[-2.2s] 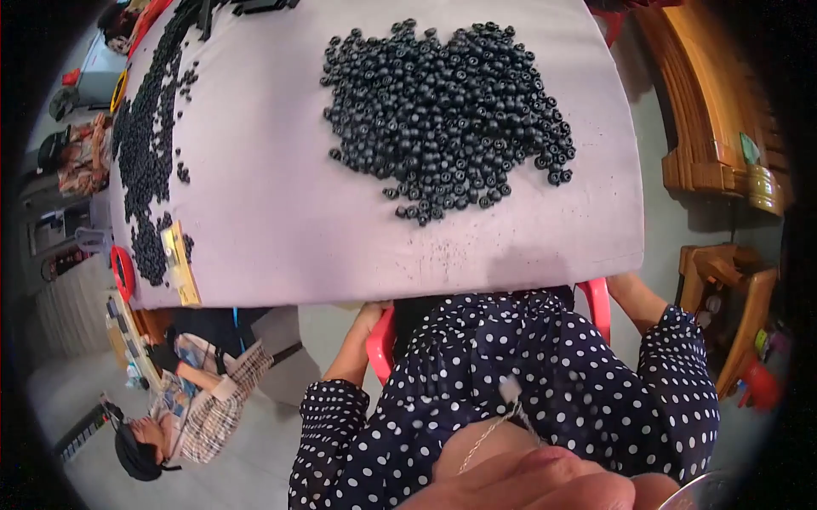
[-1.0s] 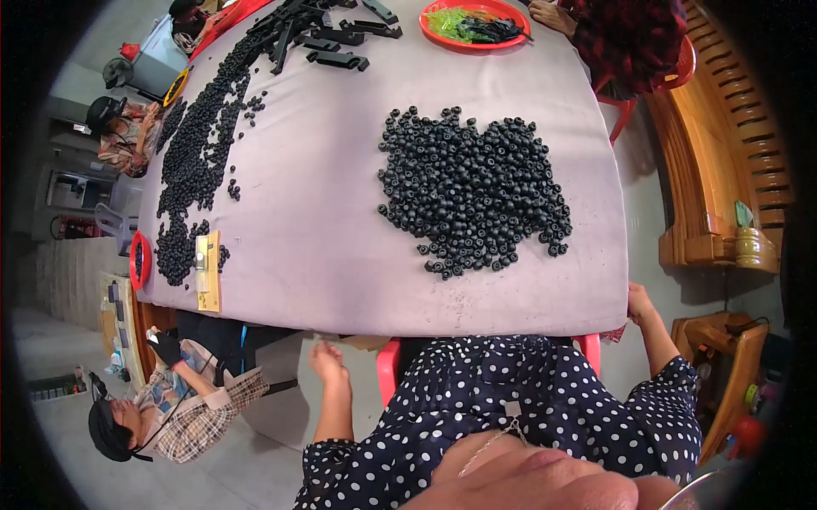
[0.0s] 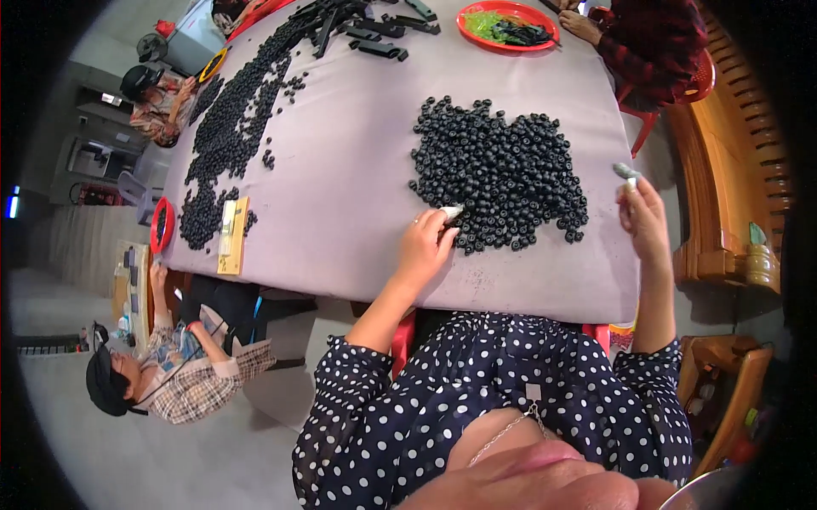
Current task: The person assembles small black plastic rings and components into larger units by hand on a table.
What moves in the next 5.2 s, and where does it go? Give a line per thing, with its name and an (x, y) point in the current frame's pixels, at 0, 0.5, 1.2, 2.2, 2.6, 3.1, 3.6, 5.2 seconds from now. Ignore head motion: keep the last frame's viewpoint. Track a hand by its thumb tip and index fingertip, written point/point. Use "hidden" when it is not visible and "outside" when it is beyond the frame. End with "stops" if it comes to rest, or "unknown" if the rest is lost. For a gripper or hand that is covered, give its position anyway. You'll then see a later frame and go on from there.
small blade with white handle: (631, 184) (492, 266) (491, 255) (504, 225) (524, 197) (514, 212) (506, 211) (506, 233)
black plastic ring: hidden hidden hidden hidden hidden (416, 156) (465, 186) (490, 220)
left hand: (454, 230)/(449, 217) (463, 247)/(455, 230) (412, 196)/(406, 182) (480, 213)/(487, 205) (404, 181)/(403, 173) (414, 162)/(410, 157) (452, 187)/(461, 178) (481, 220)/(479, 199)
right hand: (626, 187)/(618, 183) (488, 278)/(492, 268) (487, 266)/(488, 254) (498, 233)/(496, 220) (517, 205)/(512, 186) (508, 218)/(501, 202) (504, 221)/(498, 197) (506, 238)/(495, 222)

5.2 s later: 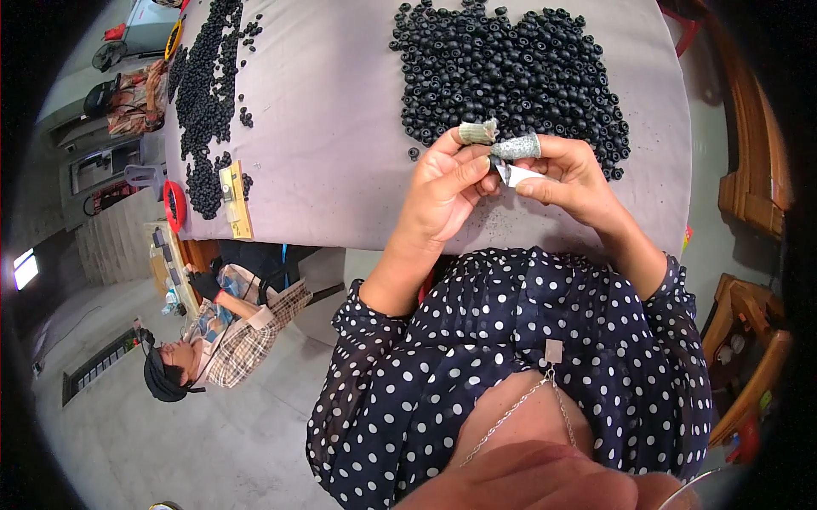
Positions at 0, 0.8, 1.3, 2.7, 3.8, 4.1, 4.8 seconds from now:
small blade with white handle: (518, 175) (516, 173) (516, 164) (529, 159) (504, 171) stops
black plastic ring: (494, 162) (493, 160) (498, 163) (509, 177) (348, 158) stops
black plastic ring: (414, 153) (414, 153) (414, 153) (414, 153) (418, 160) (458, 157) (483, 159)
left hand: (483, 160)/(479, 129) (481, 155)/(489, 132) (484, 157)/(495, 134) (499, 173)/(503, 149) (429, 162)/(421, 152) (446, 155)/(458, 143) (470, 153)/(475, 137)

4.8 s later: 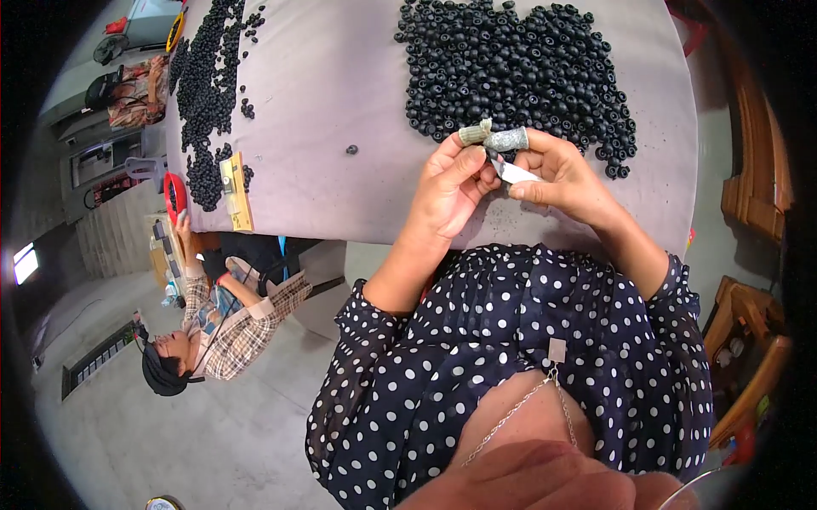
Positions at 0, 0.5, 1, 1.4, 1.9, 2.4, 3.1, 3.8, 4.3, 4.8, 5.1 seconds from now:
black plastic ring: (489, 154) (489, 163) (495, 163) (493, 159) (492, 167) (490, 167) (494, 180) (364, 152) stops
black plastic ring: hidden hidden hidden hidden hidden hidden hidden (450, 182) (464, 183) (480, 157) (476, 161)
left hand: (476, 147)/(481, 131) (479, 156)/(482, 132) (486, 158)/(486, 129) (483, 153)/(484, 126) (483, 160)/(485, 128) (482, 162)/(486, 129) (481, 175)/(482, 139) (442, 174)/(434, 168) (458, 183)/(456, 178) (467, 151)/(477, 142) (460, 156)/(469, 148)
right hand: (513, 190)/(497, 152) (515, 194)/(495, 162) (516, 183)/(497, 159) (516, 194)/(496, 160) (517, 196)/(497, 165) (515, 193)/(495, 164) (517, 196)/(499, 170) (513, 186)/(500, 163) stops

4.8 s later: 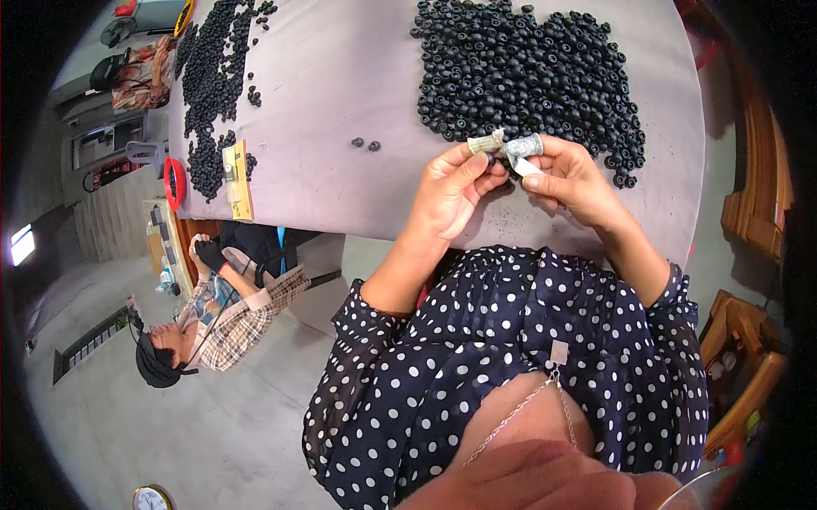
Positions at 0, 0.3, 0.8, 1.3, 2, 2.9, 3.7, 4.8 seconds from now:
small blade with white handle: (525, 167) (522, 172) (522, 171) (519, 187) (525, 187) (524, 186) (521, 194) (516, 185)
black plastic ring: (492, 158) (487, 162) (489, 163) (500, 170) (500, 172) (502, 181) (499, 181) (368, 163)
left hand: (479, 151)/(489, 143) (472, 156)/(481, 148) (475, 159)/(485, 147) (488, 165)/(497, 147) (488, 166)/(506, 144) (493, 176)/(508, 149) (493, 179)/(507, 148) (419, 122)/(411, 114)
right hand: (524, 179)/(511, 162) (522, 184)/(507, 164) (523, 183)/(508, 165) (523, 202)/(501, 168) (528, 199)/(504, 172) (524, 198)/(504, 176) (527, 207)/(500, 176) (516, 197)/(499, 178)

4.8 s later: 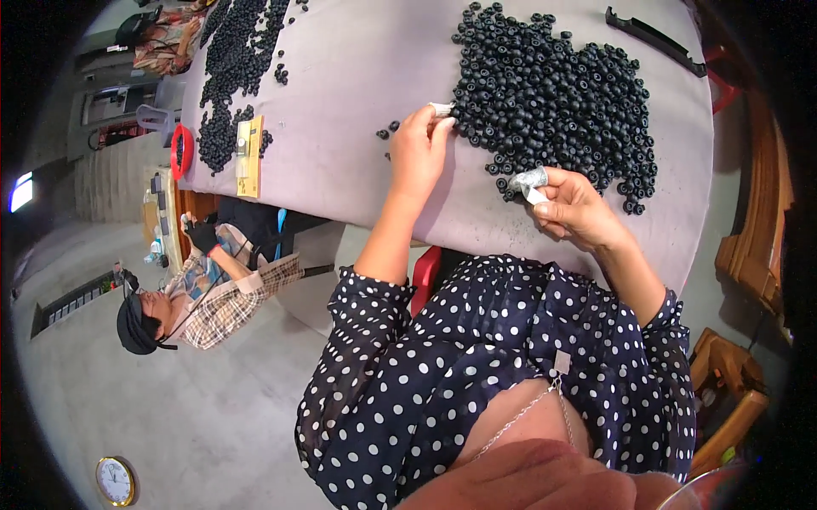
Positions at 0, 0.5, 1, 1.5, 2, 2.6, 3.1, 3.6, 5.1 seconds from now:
small blade with white handle: (535, 196) (538, 191) (535, 192) (537, 192) (537, 193) (535, 192) (542, 185) (539, 192) (543, 178)
black plastic ring: (453, 115) (473, 143) (520, 169) (522, 171) (523, 177) (524, 177) (525, 174) (526, 176) (398, 137)
left hand: (448, 125)/(441, 115) (464, 150)/(463, 134) (502, 162)/(506, 160) (505, 165)/(507, 164) (508, 169)/(507, 168) (510, 170)/(508, 167) (510, 165)/(511, 165) (511, 168)/(510, 167) (487, 147)/(485, 130)
right hand: (535, 208)/(519, 188) (536, 206)/(521, 185) (537, 205)/(525, 173) (538, 204)/(526, 176) (540, 202)/(528, 179) (539, 197)/(528, 184) (543, 193)/(530, 175) (540, 201)/(530, 178) (542, 189)/(533, 168)

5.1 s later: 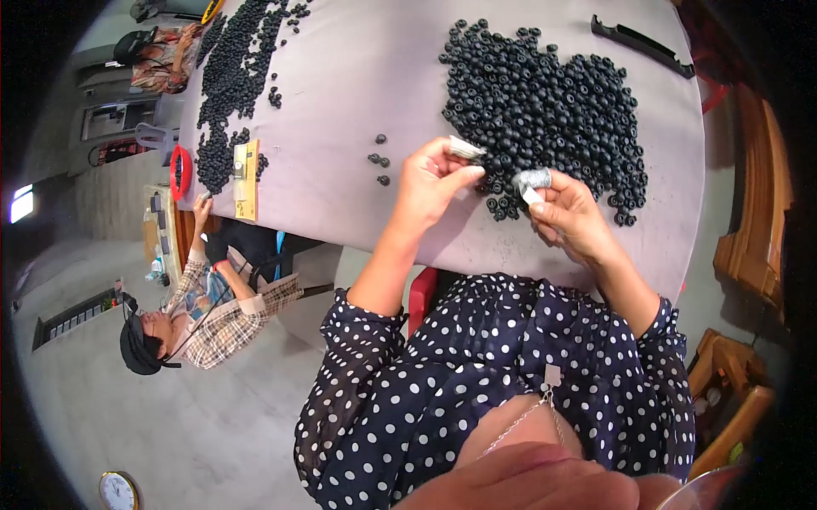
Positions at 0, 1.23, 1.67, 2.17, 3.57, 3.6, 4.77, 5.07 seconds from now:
small blade with white handle: (531, 196) (525, 211) (524, 210) (526, 212) (527, 211) (527, 211) (532, 204) (530, 200)
black plastic ring: (483, 162) (510, 193) (510, 194) (511, 195) (509, 192) (509, 192) (422, 178) (390, 167)
left hand: (474, 168)/(471, 151) (498, 191)/(512, 171) (499, 193)/(515, 173) (498, 190)/(513, 169) (501, 189)/(514, 169) (501, 190)/(514, 170) (432, 183)/(428, 174) (397, 173)/(391, 160)
right hand: (530, 208)/(521, 187) (530, 221)/(515, 197) (529, 217)/(513, 196) (530, 226)/(514, 198) (528, 221)/(514, 195) (528, 222)/(514, 196) (531, 214)/(516, 191) (531, 208)/(517, 189)

